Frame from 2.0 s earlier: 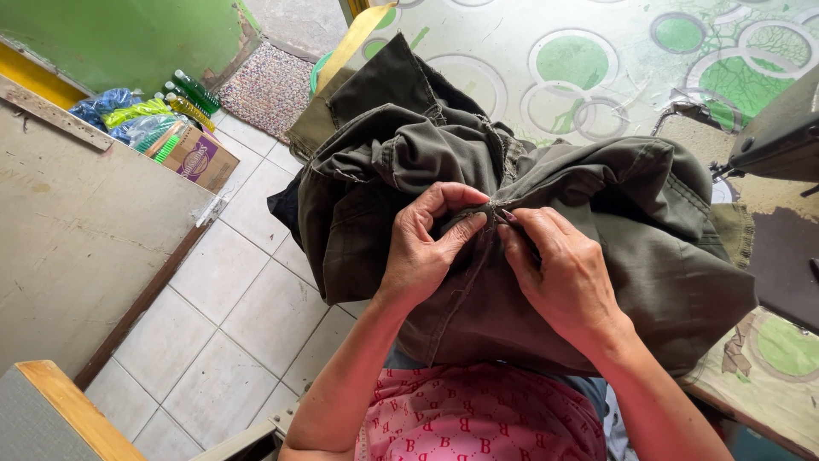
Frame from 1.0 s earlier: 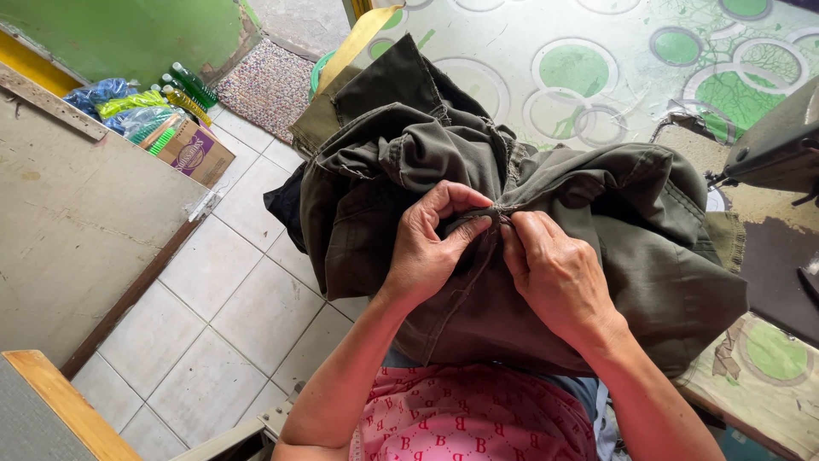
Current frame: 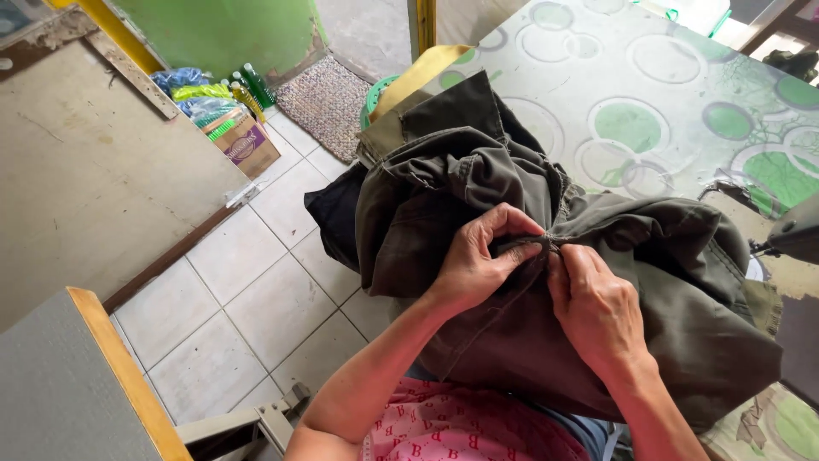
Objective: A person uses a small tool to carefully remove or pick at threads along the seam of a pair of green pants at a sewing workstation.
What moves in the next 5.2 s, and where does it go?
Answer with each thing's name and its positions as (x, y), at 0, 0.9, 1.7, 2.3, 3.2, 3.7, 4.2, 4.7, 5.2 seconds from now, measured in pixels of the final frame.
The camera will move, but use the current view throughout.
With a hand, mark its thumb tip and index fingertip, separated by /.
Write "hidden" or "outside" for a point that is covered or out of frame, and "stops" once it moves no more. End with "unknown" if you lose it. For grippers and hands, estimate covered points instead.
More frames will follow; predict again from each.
small thread snips: (557, 254) (557, 252) (563, 256) (633, 231) (646, 257) (657, 252) (656, 258) (631, 264) (627, 259)
left hand: (545, 247)/(542, 226) (550, 245)/(546, 230) (548, 249)/(542, 234) (537, 273)/(533, 250) (482, 187)/(492, 158) (490, 242)/(503, 218) (543, 268)/(537, 259) (553, 264)/(547, 261) (550, 264)/(543, 264)
right hand: (553, 259)/(562, 264) (555, 259)/(561, 264) (559, 256)/(559, 257) (608, 238)/(604, 198) (613, 276)/(631, 275) (627, 266)/(641, 270) (620, 269)/(650, 280) (598, 261)/(602, 244) (594, 249)/(609, 226)

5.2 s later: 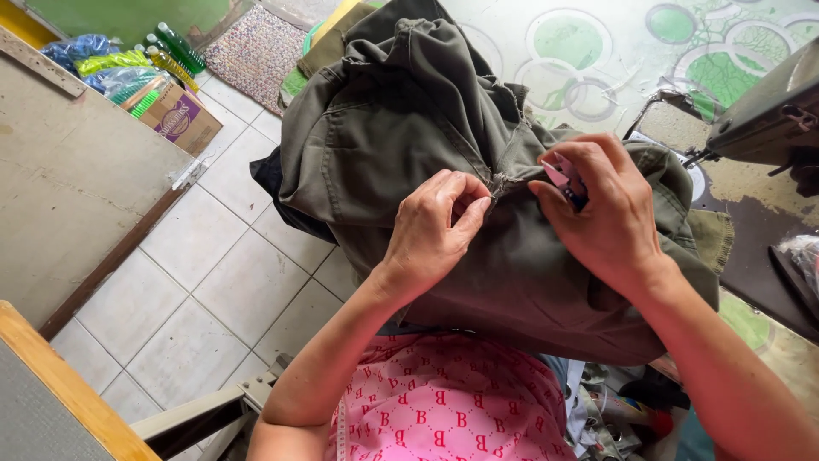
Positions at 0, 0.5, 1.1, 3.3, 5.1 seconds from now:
olive green pants: (496, 199) (500, 199) (493, 213) (463, 172) (466, 191)
small thread snips: (567, 183) (545, 193) (535, 204) (561, 169) (544, 200)
left hand: (489, 201)/(482, 201) (494, 201)/(490, 205) (494, 252)/(485, 237) outside unknown
right hand: (533, 177)/(545, 150) (504, 200)/(512, 201) (506, 212)/(524, 231) (541, 166)/(545, 158) (507, 218)/(512, 208)

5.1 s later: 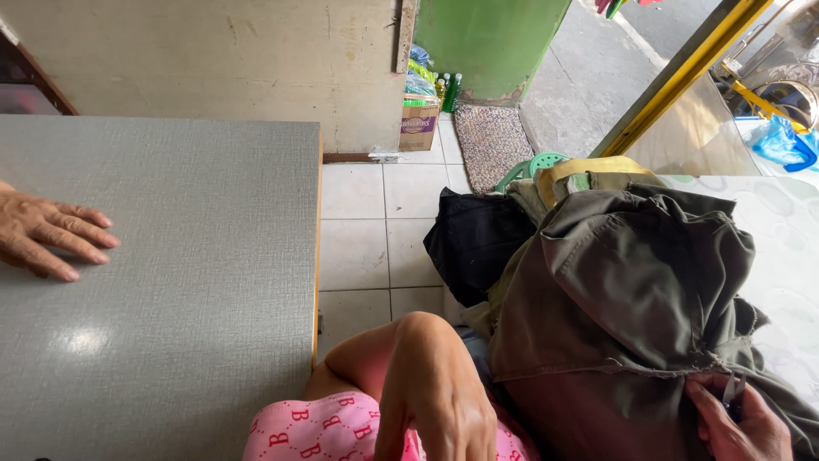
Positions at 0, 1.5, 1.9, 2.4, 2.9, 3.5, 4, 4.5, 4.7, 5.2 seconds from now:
olive green pants: (665, 339) (667, 362) (699, 369) (701, 358) (696, 353) (702, 354) stops
small thread snips: (733, 397) (718, 392) (748, 394) (743, 379) (701, 368) (755, 380) (742, 379) (704, 372) (700, 370) (690, 369)
right hand: (687, 383)/(694, 381) (687, 381)/(685, 385) (707, 376)/(709, 373) (703, 360)/(703, 371) (690, 359)/(699, 371) (730, 346)/(713, 368) (738, 363)/(714, 374) (692, 370)/(700, 366) (691, 370)/(698, 364) (683, 373)/(696, 366)

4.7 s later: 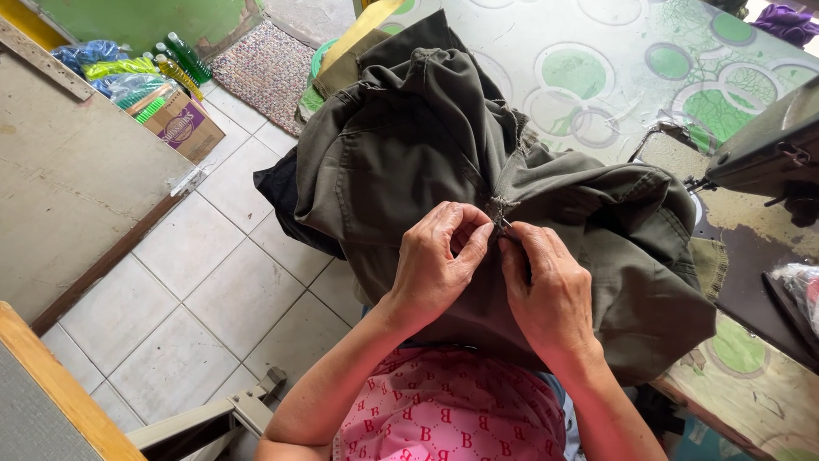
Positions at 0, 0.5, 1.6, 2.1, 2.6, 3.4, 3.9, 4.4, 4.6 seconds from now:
small thread snips: (511, 233) (506, 234) (543, 227) (541, 229) (551, 224) (526, 237) (525, 238) (521, 234) (518, 233)
left hand: (489, 224)/(487, 229) (493, 228)/(491, 232) (489, 225)/(487, 226) (492, 217)/(490, 224) (500, 220)/(499, 225) (499, 226)/(498, 237) (497, 227)/(495, 244) (504, 230)/(503, 240) (501, 231)/(502, 240)
right hand: (503, 240)/(506, 229) (503, 242)/(508, 227) (507, 229)/(523, 225) (509, 224)/(523, 224) (519, 218)/(540, 216) (519, 238)/(522, 232) stops

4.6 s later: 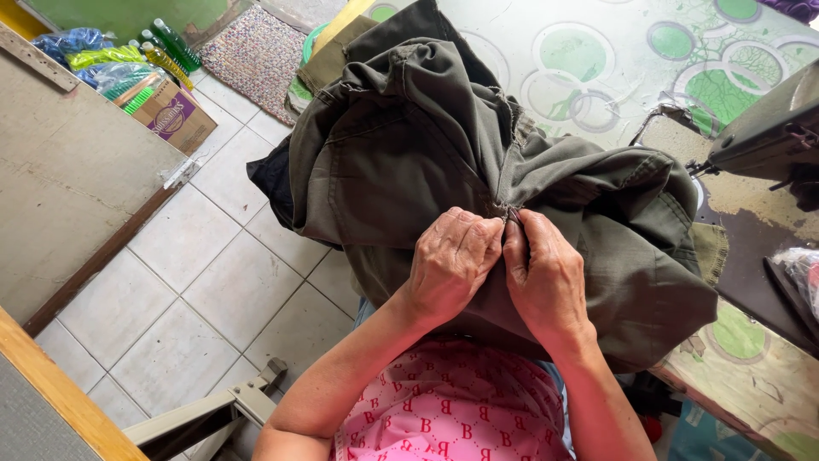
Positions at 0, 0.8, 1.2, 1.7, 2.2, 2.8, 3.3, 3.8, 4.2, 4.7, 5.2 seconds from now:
olive green pants: (502, 205) (507, 206) (507, 207) (504, 207) (499, 201) (493, 203) (499, 208) (506, 215) stops
small thread snips: (516, 223) (559, 217) (559, 213) (548, 212) (525, 217) (514, 224) (568, 188) (583, 235) (588, 234) (547, 220) (550, 208)
left hand: (498, 222)/(498, 231) (501, 212)/(499, 215) (495, 206)/(491, 212) (500, 224)/(501, 231) (498, 228)/(503, 225) (498, 237)/(505, 228) (455, 191)/(454, 165) (477, 123)/(490, 81) (511, 202)/(503, 177) (509, 220)/(505, 221) (506, 219)/(506, 220)
right hand: (513, 226)/(514, 219) (515, 211)/(543, 212) (521, 214)/(543, 208) (539, 225)/(542, 214) (529, 229)/(533, 223) (526, 235)/(540, 237) (550, 201)/(542, 178) (567, 250)/(595, 244) (562, 249)/(595, 246) (527, 226)/(526, 209) (522, 220)/(530, 197)

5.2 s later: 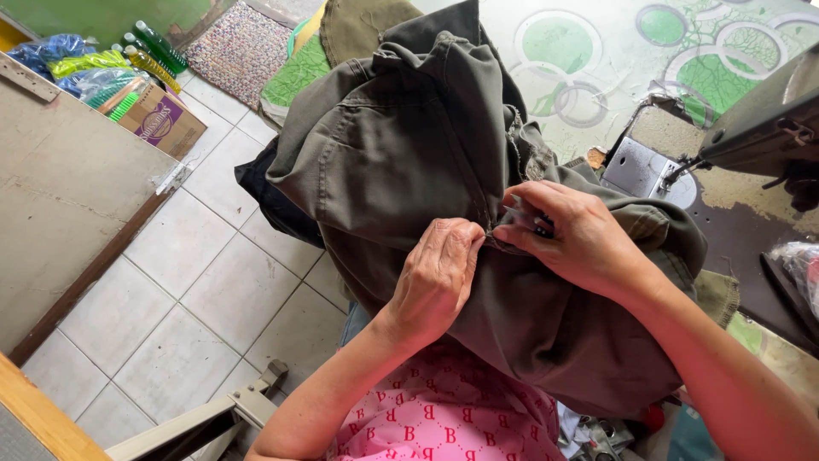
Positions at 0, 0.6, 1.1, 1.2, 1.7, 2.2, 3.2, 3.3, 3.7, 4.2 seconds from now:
small thread snips: (530, 220) (533, 222) (529, 219) (532, 221) (525, 230) (503, 241) (530, 226) (525, 222) (535, 197) (549, 183)
left hand: (481, 237)/(482, 237) (475, 234)/(492, 229) (477, 230)/(491, 226) (476, 236)/(486, 235) (475, 247)/(477, 244) (477, 261)/(484, 251) (481, 260)/(487, 259) (486, 261)/(491, 262) (455, 233)/(451, 224) (467, 227)/(457, 184)
right hand: (501, 233)/(508, 209) (505, 237)/(501, 205) (510, 223)/(510, 205) (507, 226)/(510, 209) (518, 244)/(525, 231) (508, 252)/(510, 248) (503, 234)/(516, 216) (489, 238)/(511, 211) (503, 213)/(513, 206) (504, 204)/(523, 186)

